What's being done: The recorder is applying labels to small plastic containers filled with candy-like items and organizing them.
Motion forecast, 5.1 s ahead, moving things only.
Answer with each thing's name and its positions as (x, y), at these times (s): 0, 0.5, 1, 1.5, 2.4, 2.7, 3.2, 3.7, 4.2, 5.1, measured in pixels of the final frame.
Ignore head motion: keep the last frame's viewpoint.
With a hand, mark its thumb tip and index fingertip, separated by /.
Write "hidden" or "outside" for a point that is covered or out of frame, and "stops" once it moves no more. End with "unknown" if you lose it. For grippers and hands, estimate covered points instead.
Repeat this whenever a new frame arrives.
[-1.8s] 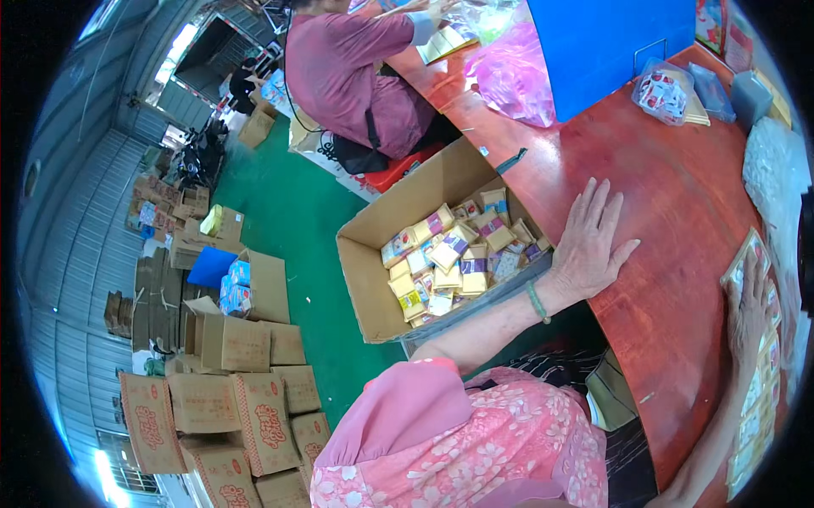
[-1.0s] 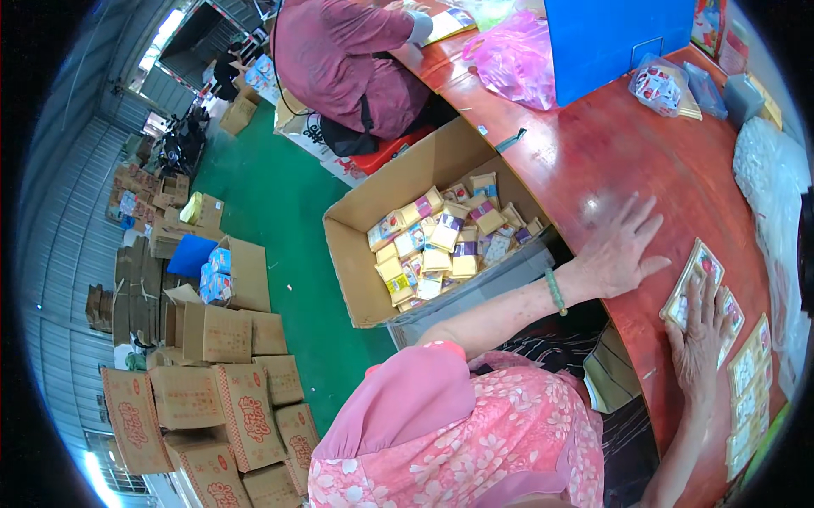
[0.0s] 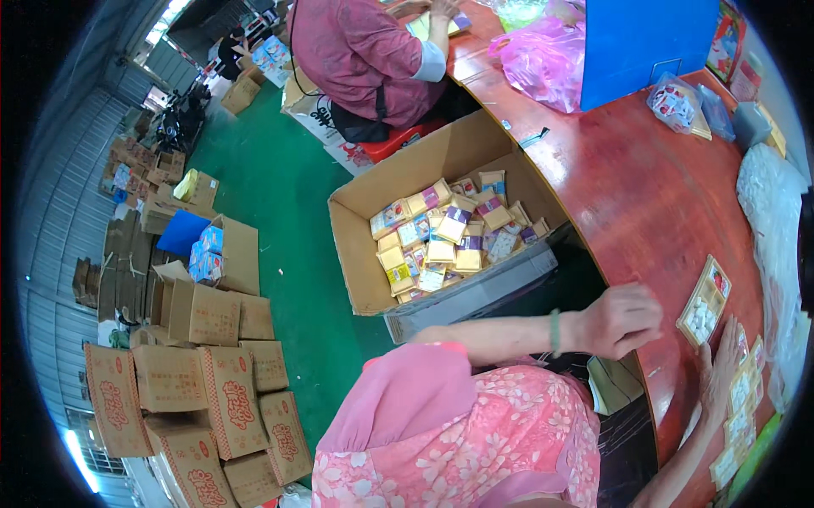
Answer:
beige candy tray with strawberry card: (735, 352) (721, 365) stops
yellow label backing sheet: (614, 384) (618, 388) (608, 378) (604, 373) (600, 349) (598, 358) (591, 361) (596, 363) stops
pink label strip: hidden hidden hidden hidden hidden hidden hidden (593, 319) (590, 343) (590, 332)
left hand: (658, 339)/(644, 330) (617, 385)/(633, 351) (606, 356)/(610, 332) (616, 359)/(615, 348) (595, 330)/(607, 319) (566, 352)/(576, 346) (584, 311)/(586, 314) (604, 303)/(612, 297) (590, 320)/(594, 317) (586, 327)/(591, 329)
right hand: (706, 348)/(733, 319) (690, 442)/(704, 410) (621, 389)/(640, 376) (616, 378)/(639, 364) (581, 375)/(625, 351) (580, 387)/(628, 359) (563, 387)/(587, 365) (555, 397)/(574, 375) (609, 381)/(612, 374) (598, 356)/(604, 342)

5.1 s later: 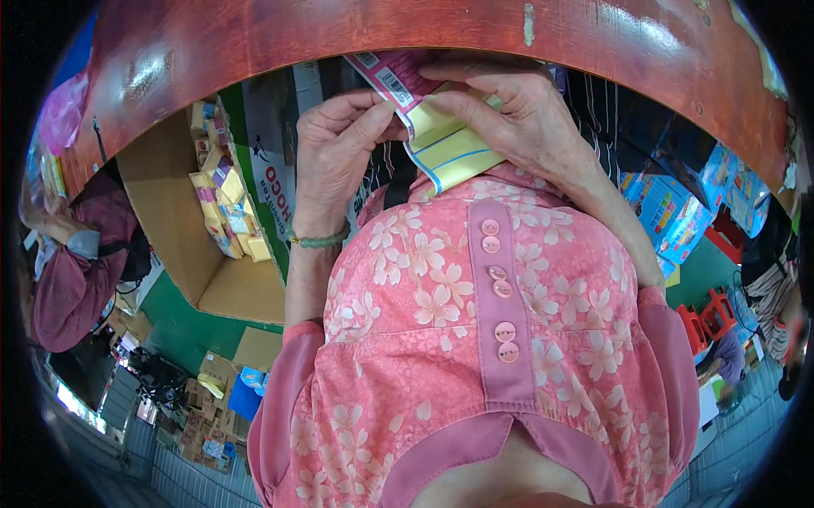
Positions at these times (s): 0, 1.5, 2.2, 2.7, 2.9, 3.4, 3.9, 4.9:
yellow label backing sheet: (448, 140) (473, 168) (458, 164) (455, 166) (444, 169) (453, 160) (436, 130) (456, 100)
pink label strip: (401, 86) (427, 104) (431, 105) (428, 109) (429, 108) (429, 108) (439, 115) hidden
left hand: (375, 105)/(389, 91) (426, 126)/(432, 123) (436, 135)/(439, 133) (433, 133)/(442, 134) (436, 133)/(444, 134) (437, 136)/(440, 136) (438, 133)/(449, 141) (421, 99)/(417, 94)
right hand: (443, 103)/(427, 77) (473, 138)/(467, 123) (483, 142)/(471, 128) (474, 138)/(465, 127) (472, 141)/(472, 130) (476, 137)/(467, 127) (473, 135)/(470, 124) (489, 76)/(492, 74)

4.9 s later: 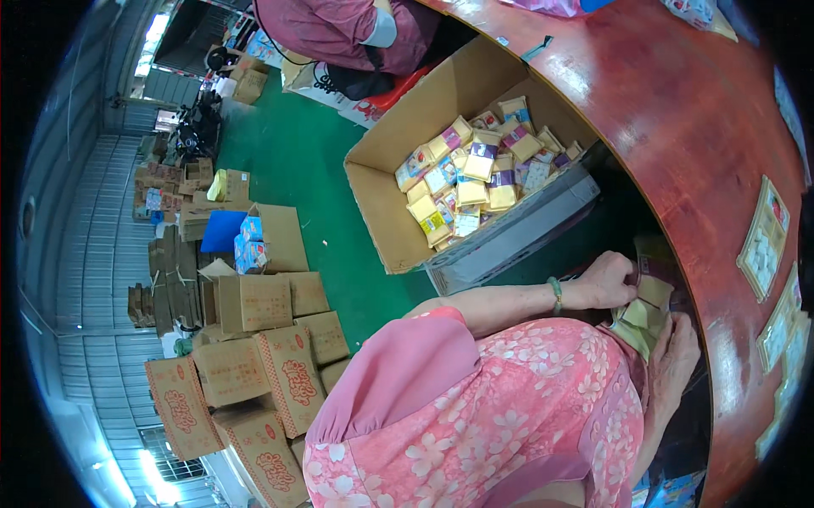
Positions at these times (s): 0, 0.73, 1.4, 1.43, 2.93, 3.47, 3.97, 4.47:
yellow label backing sheet: (644, 311) (661, 311) stops
pink label strip: hidden (670, 341) (768, 196) (760, 194) (728, 246) (779, 222) (772, 222) (772, 225)
left hand: (631, 291)/(629, 285) (615, 273)/(608, 267) (654, 228)/(660, 211) (666, 231)/(669, 210) (688, 206)/(689, 201) (769, 196)/(761, 190) (762, 192)/(753, 190) (761, 178)/(753, 190)
right hand: (671, 320)/(672, 321) (727, 389)/(719, 392) (781, 276)/(786, 257) (770, 272)/(777, 253) (762, 287)/(766, 267) (801, 254)/(803, 245) (787, 246)/(799, 246) (788, 249)/(799, 247)

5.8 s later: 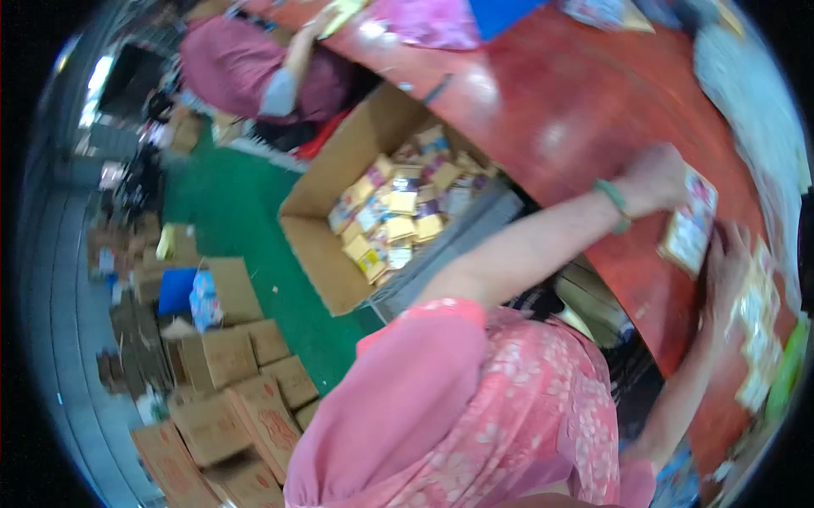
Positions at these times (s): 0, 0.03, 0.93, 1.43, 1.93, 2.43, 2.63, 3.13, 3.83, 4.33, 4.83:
beige candy tray with strawberry card: (689, 221) (691, 223) (642, 220) (614, 224) (578, 224) (582, 226) (578, 226) (574, 226) (594, 243) (614, 263) (639, 282)
pink label strip: (694, 211) (696, 213) (650, 204) (619, 204) (580, 207) (586, 212) (584, 213) (576, 212) (588, 238) (606, 267) (631, 288)
left hand: (678, 203)/(670, 188) (680, 205)/(670, 187) (631, 198)/(620, 183) (600, 204)/(584, 198) (562, 208)/(548, 213) (568, 210)/(561, 210) (573, 216)/(563, 211) (557, 220)/(549, 212) (557, 244)/(547, 226) (583, 278)/(577, 244) (598, 278)/(606, 259)
right hand: (718, 221)/(718, 213) (720, 228)/(720, 218) (677, 211)/(684, 205) (651, 211)/(656, 200) (609, 207)/(619, 189) (615, 213)/(625, 193) (614, 215)/(624, 195) (605, 216)/(620, 191) (614, 249)/(652, 231) (636, 266)/(623, 259) (655, 288)/(645, 259)

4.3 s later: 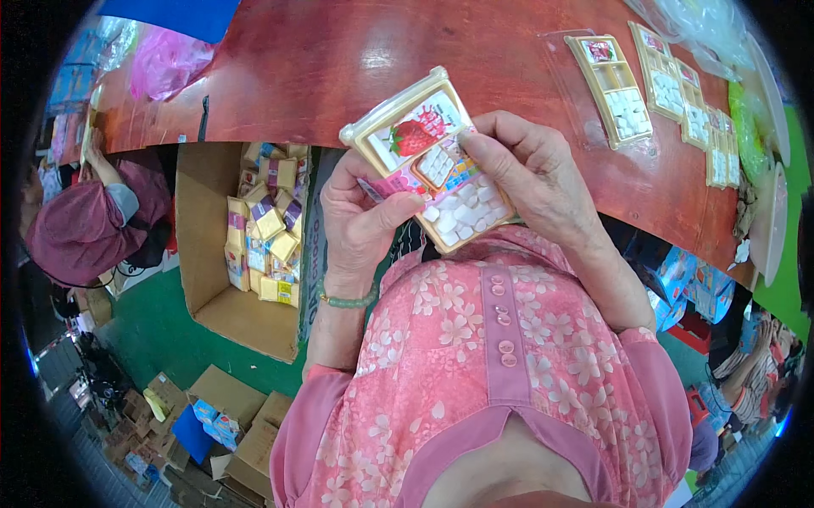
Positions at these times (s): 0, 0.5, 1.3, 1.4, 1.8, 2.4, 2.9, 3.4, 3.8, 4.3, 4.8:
beige candy tray with strawberry card: (430, 161) (477, 159) (543, 182) (549, 189) (533, 210) (530, 210) (543, 205) (558, 101) (539, 90) (346, 128) (241, 233)
pink label strip: (432, 168) (480, 169) (526, 204) (532, 215) (519, 242) (517, 250) (534, 248) (542, 121) (540, 94) (355, 135) (236, 231)
left hand: (413, 199)/(384, 170) (434, 185)/(430, 159) (484, 235)/(496, 201) (492, 247)/(501, 169) (476, 263)/(494, 149) (467, 271)/(570, 131) (482, 250)/(602, 148) (491, 121)/(487, 57) (482, 140)/(472, 128) (293, 169)/(303, 168) (229, 247)/(232, 248)
right hand: (464, 143)/(451, 144) (510, 149)/(479, 126) (528, 196)/(516, 165) (522, 213)/(525, 179) (505, 258)/(508, 214) (504, 264)/(498, 217) (523, 248)/(501, 175) (546, 116)/(554, 73) (519, 123)/(529, 69) (438, 189)/(432, 92) (548, 152)/(540, 113)

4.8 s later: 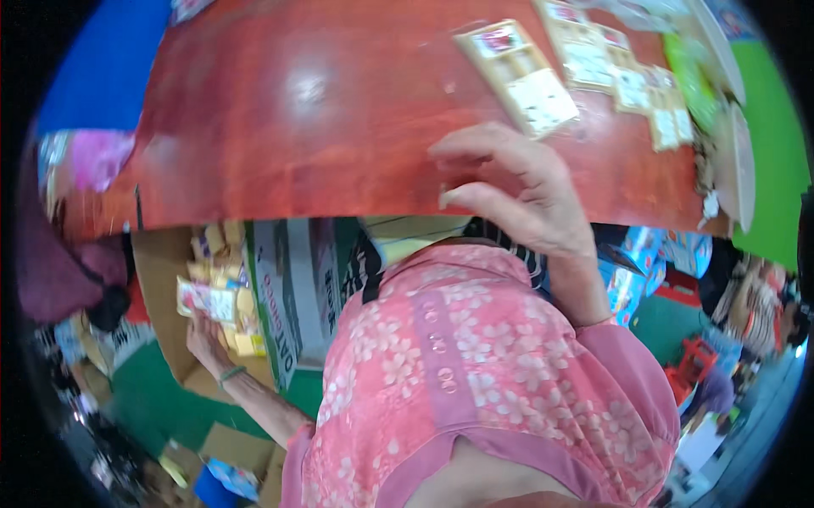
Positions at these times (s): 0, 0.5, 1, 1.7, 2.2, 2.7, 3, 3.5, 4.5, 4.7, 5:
beige candy tray with strawberry card: (206, 300) (234, 284) stops
beige candy tray with strawberry card: (518, 79) (525, 73) (509, 74) (412, 122) stops
pink label strip: (201, 298) (233, 288) stops
clear plastic tray lid: (509, 86) (510, 81) (501, 81) (407, 116) (406, 122) (405, 111) (418, 107) (429, 118) (351, 122) stops
small white candy piece: hidden hidden hidden hidden hidden (466, 157) (475, 157) (487, 174) (465, 157) (463, 158) (455, 160)
left hand: (198, 314)/(202, 313) (144, 257)/(141, 244) (436, 152)/(417, 103) (400, 161)/(367, 109) (411, 166)/(368, 110) (398, 163)/(359, 102) (407, 161)/(367, 98) (415, 158)/(377, 93) (304, 149)/(292, 97) (304, 150)/(294, 97) (309, 152)/(300, 99)
right hand: (465, 189)/(448, 147) (541, 111)/(555, 83) (506, 134)/(527, 89) (443, 189)/(456, 123) (446, 203)/(461, 121) (444, 194)/(460, 120) (464, 181)/(482, 112) (508, 162)/(506, 124) (471, 165)/(481, 160) (466, 170)/(478, 160) (469, 169)/(470, 161)

